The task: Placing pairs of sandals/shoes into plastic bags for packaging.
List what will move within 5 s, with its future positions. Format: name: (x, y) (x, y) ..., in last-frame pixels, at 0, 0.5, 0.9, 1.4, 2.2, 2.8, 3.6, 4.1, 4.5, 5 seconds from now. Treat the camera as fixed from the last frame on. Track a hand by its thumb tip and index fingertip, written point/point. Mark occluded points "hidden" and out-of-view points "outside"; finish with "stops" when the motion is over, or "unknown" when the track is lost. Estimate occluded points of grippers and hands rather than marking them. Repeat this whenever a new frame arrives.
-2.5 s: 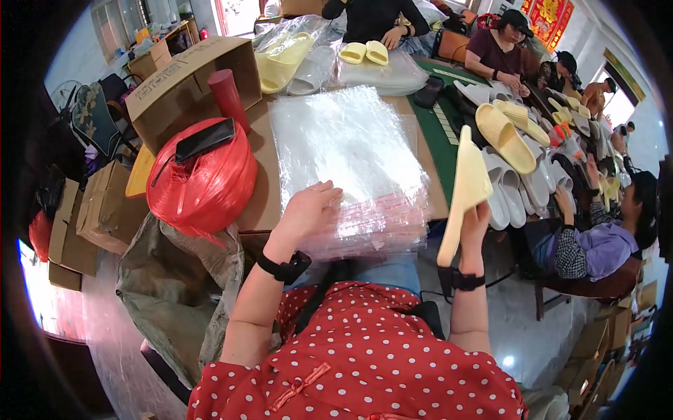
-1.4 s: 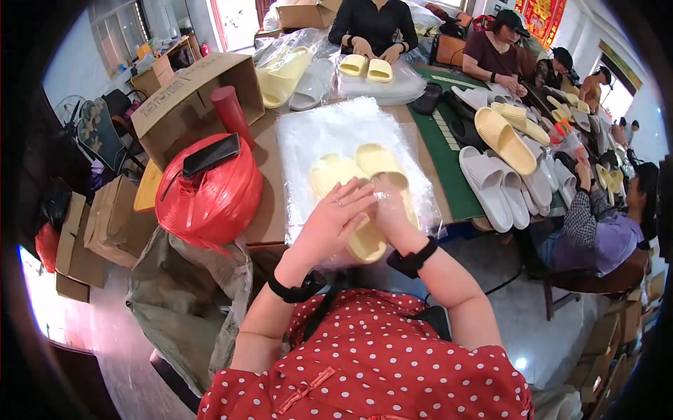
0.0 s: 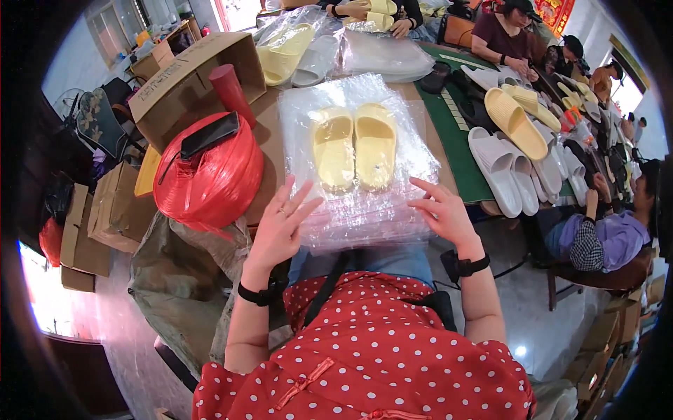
pair of pale yellow slides: (354, 148) (354, 148) (354, 148) (354, 148) (354, 157) (355, 133) (335, 151) (105, 219) (214, 286) hidden
clear plastic bag: (357, 157) (358, 152) (356, 148) (356, 148) (356, 149) (357, 131) (335, 150) (100, 214) (215, 285) hidden
left hand: (300, 223)/(316, 204) (302, 201)/(306, 207) (309, 183)/(307, 190) (335, 188)/(325, 164) (339, 192)/(312, 168) (328, 191)/(296, 158) (333, 217)/(326, 197) (149, 248)/(136, 249) (228, 298)/(226, 288) (215, 243)/(197, 225)
right hand: (427, 211)/(415, 202) (436, 187)/(434, 195) (429, 173)/(435, 168) (352, 202)/(348, 178) (382, 176)/(398, 165) (385, 177)/(403, 153) (358, 199)/(374, 174) (368, 197)/(383, 176) stops

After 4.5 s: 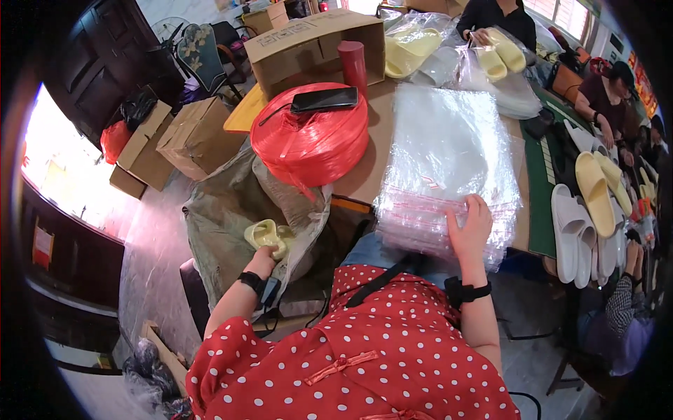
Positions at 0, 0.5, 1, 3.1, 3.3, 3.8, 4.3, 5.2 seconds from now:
pair of pale yellow slides: (269, 237) hidden hidden (281, 244) stops
pair of light grey slides: (574, 234) (574, 234) (574, 234) (457, 181) (460, 181) (531, 225) (543, 244) (476, 252)
clear plastic bag: (269, 237) hidden hidden (281, 244) stops
left hand: (278, 253)/(279, 244) (300, 198)/(289, 175) (432, 208)/(437, 184) (423, 215)/(428, 194) (426, 214)/(431, 191) (433, 203)/(431, 176) (428, 199)/(435, 186) (451, 194)/(459, 187)
right hand: (450, 211)/(468, 197) (452, 212)/(469, 200) (476, 218)/(487, 204) (456, 177)/(467, 179) (464, 176)/(471, 185) (535, 233)/(530, 235) (542, 260)/(544, 253) (485, 262)/(490, 262)

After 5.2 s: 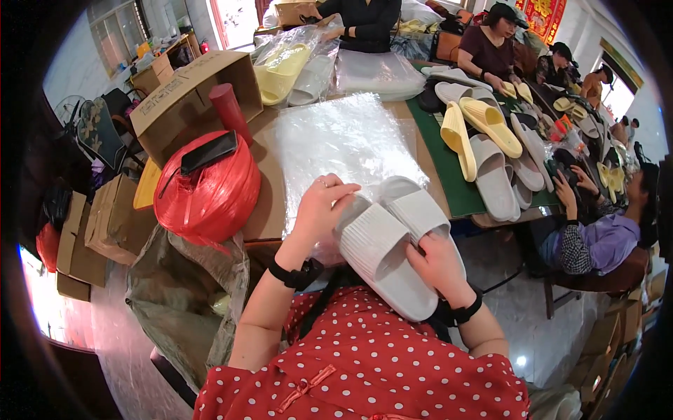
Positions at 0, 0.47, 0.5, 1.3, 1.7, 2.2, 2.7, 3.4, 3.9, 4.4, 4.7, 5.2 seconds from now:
pair of light grey slides: (399, 241) (369, 202) (368, 200) (344, 162) (351, 173) stops
clear plastic bag: (352, 168) (353, 169) (352, 169) (350, 173) (350, 173) (348, 172) (349, 173) (353, 180) stops
left hand: (350, 200)/(356, 190) (362, 212)/(373, 204) (362, 214)/(374, 206) (303, 196)/(304, 181) (292, 185)/(272, 174) (295, 203)/(280, 183) (297, 198)/(282, 181) (296, 208)/(281, 186) (308, 230)/(312, 197) (283, 240)/(291, 223) (276, 252)/(293, 228) (317, 251)/(326, 243)
right hand: (410, 248)/(415, 245) (374, 204)/(381, 204) (370, 201)/(377, 201) (340, 173)/(349, 155) (430, 164)/(438, 157) (400, 180)/(410, 181) (400, 182)/(407, 185) (421, 188)/(436, 165) (414, 220)/(404, 203) (427, 232)/(426, 205) (407, 239)/(404, 233) (421, 217)/(419, 216)

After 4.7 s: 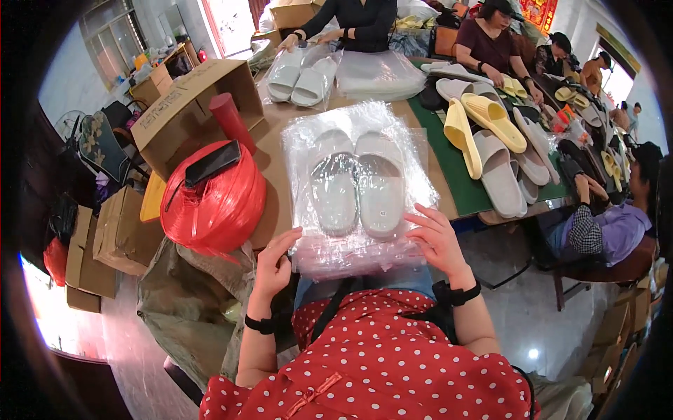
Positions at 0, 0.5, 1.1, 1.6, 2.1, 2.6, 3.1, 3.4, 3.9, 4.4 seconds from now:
pair of light grey slides: (356, 183) (356, 183) (356, 183) (356, 183) (356, 183) (359, 178) (356, 156) (358, 150) (361, 158) (270, 158)
clear plastic bag: (359, 187) (361, 186) (359, 174) (356, 176) (358, 174) (359, 174) (356, 152) (356, 147) (359, 154) (276, 155)
left hand: (284, 259)/(299, 235) (324, 256)/(333, 249) (308, 213)/(302, 211) (352, 233)/(352, 208) (347, 230)/(333, 203) (345, 220)/(315, 200) (334, 218)/(305, 196) (335, 217)/(315, 194) (343, 225)/(343, 208) (282, 250)/(261, 230)
right hand: (414, 240)/(411, 234) (427, 218)/(424, 216) (408, 206)/(414, 206) (393, 211)/(403, 192) (377, 222)/(397, 192) (384, 211)/(406, 196) (387, 211)/(402, 188) (397, 214)/(410, 188) (393, 211)/(409, 191) (382, 234)/(390, 203)

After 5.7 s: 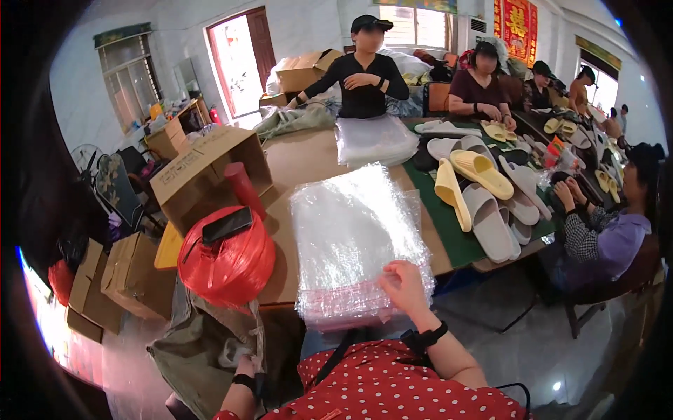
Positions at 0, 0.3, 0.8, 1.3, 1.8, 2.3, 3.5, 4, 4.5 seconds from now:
pair of yellow slides: (467, 184) (467, 184) (467, 184) (467, 184) (462, 170) (362, 238) (370, 240) (373, 261) (376, 255)
left hand: (259, 353)/(258, 350) (213, 317)/(211, 318) (336, 285)/(329, 260) (346, 283)/(342, 262) stops
right hand: (386, 281)/(392, 271) (385, 280)/(390, 272) (384, 282)/(389, 273) (453, 218)/(468, 206) (471, 186)/(470, 187) (380, 254)/(381, 245) (369, 238)/(377, 232) (369, 261)/(379, 254) (374, 250)/(383, 250)

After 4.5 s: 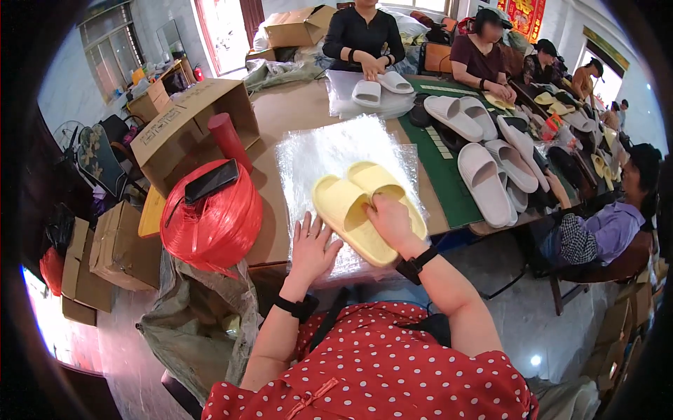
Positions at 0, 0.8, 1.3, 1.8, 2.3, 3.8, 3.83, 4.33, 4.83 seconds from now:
pair of yellow slides: (368, 211) (462, 218) (446, 229) (447, 233) (446, 232) (345, 187) stops
left hand: (340, 242)/(331, 221) (352, 244)/(341, 215) (349, 249)/(349, 232) (341, 219)/(338, 220) (355, 243)/(352, 225) (335, 239)/(332, 217) (331, 239)/(326, 214) (298, 247)/(291, 225) (285, 260)/(282, 239)
right hand: (366, 206)/(376, 207) (467, 218)/(465, 213) (456, 232)/(454, 224) (455, 242)/(455, 226) (452, 239)/(452, 225) (343, 190)/(353, 179) (343, 198)/(353, 180) (417, 222)/(428, 206) (441, 231)/(440, 212)

